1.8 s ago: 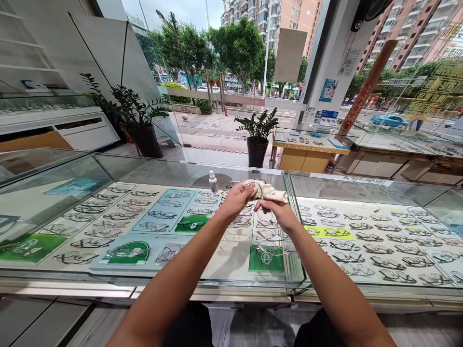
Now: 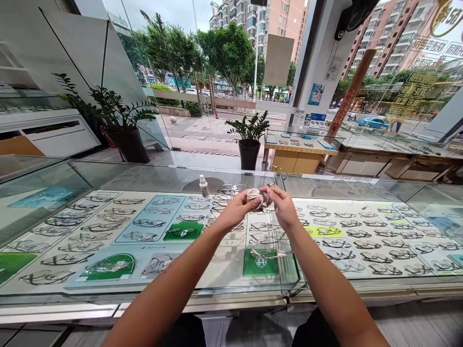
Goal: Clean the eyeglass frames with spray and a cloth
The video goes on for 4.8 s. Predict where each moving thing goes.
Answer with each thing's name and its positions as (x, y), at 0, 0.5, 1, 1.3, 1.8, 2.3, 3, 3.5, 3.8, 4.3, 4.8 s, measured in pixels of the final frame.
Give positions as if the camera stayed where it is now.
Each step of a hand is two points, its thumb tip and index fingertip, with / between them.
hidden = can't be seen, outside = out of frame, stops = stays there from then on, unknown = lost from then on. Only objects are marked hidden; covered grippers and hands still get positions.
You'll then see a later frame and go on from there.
thin-rimmed eyeglasses: (265, 195) (265, 187) (264, 186) (264, 186) (275, 182) (277, 181) (276, 183) (259, 191) (257, 193) (258, 186) (253, 184)
beige cleaning cloth: (255, 198) (262, 210) (262, 210) (262, 212) (242, 187) (173, 183) (169, 207) stops
left hand: (263, 199)/(266, 194) (264, 197)/(266, 199) (261, 195)/(266, 192) (262, 197)/(266, 193) (237, 179)/(243, 182) (160, 175)/(159, 167) (184, 177)/(172, 171) (255, 200)/(251, 179) (257, 202)/(251, 183) (254, 194)/(243, 180) (246, 187)/(232, 177)
right hand: (267, 190)/(260, 192) (263, 193)/(256, 194) (262, 193)/(254, 193) (261, 194)/(254, 192) (276, 185)/(269, 183) (276, 187)/(270, 186) (276, 188)/(269, 191) (267, 195)/(266, 206) (267, 198)/(266, 209) (274, 190)/(268, 187) (261, 195)/(276, 182)

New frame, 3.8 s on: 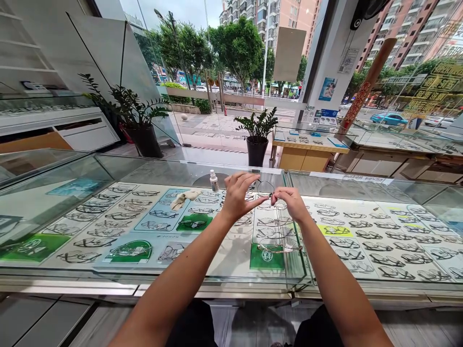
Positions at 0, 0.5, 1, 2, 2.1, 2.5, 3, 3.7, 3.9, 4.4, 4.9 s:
thin-rimmed eyeglasses: (265, 188) (267, 182) (261, 179) (263, 179) (263, 179) (264, 180) (262, 181) (266, 180) stops
left hand: (265, 197)/(260, 178) (262, 189)/(251, 175) (255, 182)/(241, 172) (259, 185)/(244, 173) (259, 185)/(244, 173) (260, 186)/(245, 175) (260, 185)/(245, 175) (261, 185)/(248, 173) stops
right hand: (275, 193)/(274, 204) (282, 186)/(277, 183) (269, 190)/(284, 178) (272, 189)/(286, 178) (272, 189)/(285, 178) (273, 189)/(286, 179) (271, 188)/(284, 180) (273, 188)/(288, 179) stops

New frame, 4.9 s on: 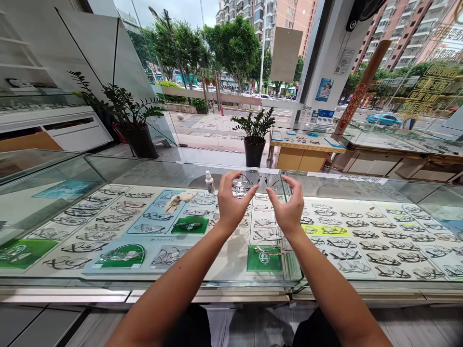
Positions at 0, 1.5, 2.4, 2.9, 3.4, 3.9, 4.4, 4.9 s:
thin-rimmed eyeglasses: (262, 180) (263, 181) (259, 181) (259, 182) (261, 185) (261, 196) stops
left hand: (256, 186)/(243, 172) (258, 186)/(246, 173) (255, 188)/(243, 172) (256, 186)/(245, 170) (258, 188)/(249, 170) (264, 195)/(259, 177) (250, 189)/(260, 187) (255, 185)/(255, 188)
right hand: (269, 189)/(283, 177) (269, 190)/(285, 179) (284, 180)/(273, 179) (285, 180)/(273, 180) (276, 184)/(271, 183) (265, 195)/(263, 197) stops

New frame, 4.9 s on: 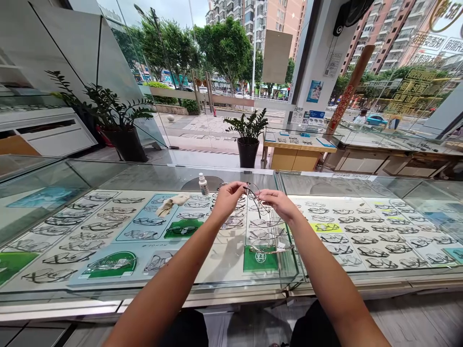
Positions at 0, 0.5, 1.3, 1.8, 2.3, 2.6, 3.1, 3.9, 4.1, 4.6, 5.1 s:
thin-rimmed eyeglasses: (253, 196) (256, 190) (257, 188) (267, 209) (266, 212) (266, 210) (267, 212) (264, 179) (266, 177) (256, 186) (265, 181)
left hand: (248, 186)/(248, 189) (243, 184)/(242, 192) (255, 193)/(255, 196) (268, 211)/(267, 212) (266, 213)/(265, 215) (265, 209)/(268, 212) (265, 209)/(268, 213) (251, 193)/(261, 180) (259, 198)/(267, 186) (256, 189)/(256, 189) (253, 187)/(253, 190)
right hand: (260, 198)/(260, 199) (261, 192)/(262, 192) (263, 192)/(264, 201) (291, 178)/(297, 196) (286, 178)/(294, 196) (285, 178)/(293, 196) (283, 178)/(291, 197) (262, 188)/(264, 188) (267, 186)/(266, 189) (260, 191)/(260, 195) (281, 181)/(279, 175)

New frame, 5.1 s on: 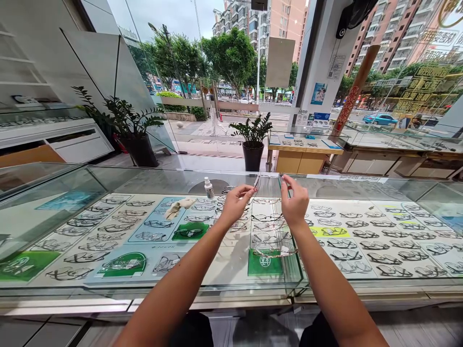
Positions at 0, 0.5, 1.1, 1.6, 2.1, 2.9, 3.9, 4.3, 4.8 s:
thin-rimmed eyeglasses: (268, 184) (259, 185) (263, 182) (260, 181) (259, 188) (275, 186) (258, 196) (255, 195) (263, 199)
small spray bottle: (209, 188) (209, 188) (209, 188) (209, 188) (209, 188) (207, 185) (237, 196) (244, 200) (247, 205)
left hand: (256, 190)/(256, 192) (257, 191)/(258, 192) (248, 184)/(249, 185) (246, 182)/(246, 185) (259, 193)/(260, 195) (218, 184)/(201, 176) (234, 178)/(240, 205) (253, 189)/(248, 209) (262, 200)/(246, 216)
right hand: (284, 184)/(282, 178) (263, 198)/(257, 188) (269, 193)/(267, 196) (265, 194)/(266, 197) (258, 198)/(256, 194) (271, 190)/(267, 193) (259, 197)/(255, 203) (256, 201)/(253, 209) (265, 193)/(260, 198)

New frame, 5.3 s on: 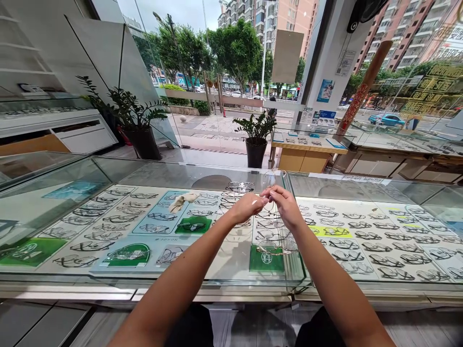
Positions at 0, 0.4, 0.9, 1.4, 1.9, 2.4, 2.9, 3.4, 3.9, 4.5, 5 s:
thin-rimmed eyeglasses: (269, 198) (272, 195) (272, 196) (271, 199) (272, 197) (271, 198) (263, 202) (260, 197) (261, 196) (260, 200) (262, 196)
beige cleaning cloth: (182, 201) (182, 201) (182, 201) (182, 201) (181, 197) (243, 193) (253, 192) (257, 193) (259, 191) (259, 191) (262, 189)
small spray bottle: (255, 202) (219, 176) (212, 182) stops
left hand: (267, 199)/(253, 213) (224, 179)/(222, 175) (217, 185)/(215, 182) (209, 186)/(202, 172) (195, 180)/(191, 178) (244, 174)/(243, 176) (256, 183)/(253, 183) (261, 187)/(262, 194) (265, 192)/(264, 191) (259, 183)/(261, 189) (263, 188)/(266, 184)
right hand: (270, 191)/(265, 198) (272, 190)/(267, 195) (271, 190)/(267, 195) (272, 190)/(267, 194) (273, 190)/(268, 194) (274, 190)/(271, 194) (265, 196)/(262, 202) (263, 197)/(260, 204) (263, 197)/(258, 204) (259, 200)/(255, 208) (265, 194)/(260, 200)

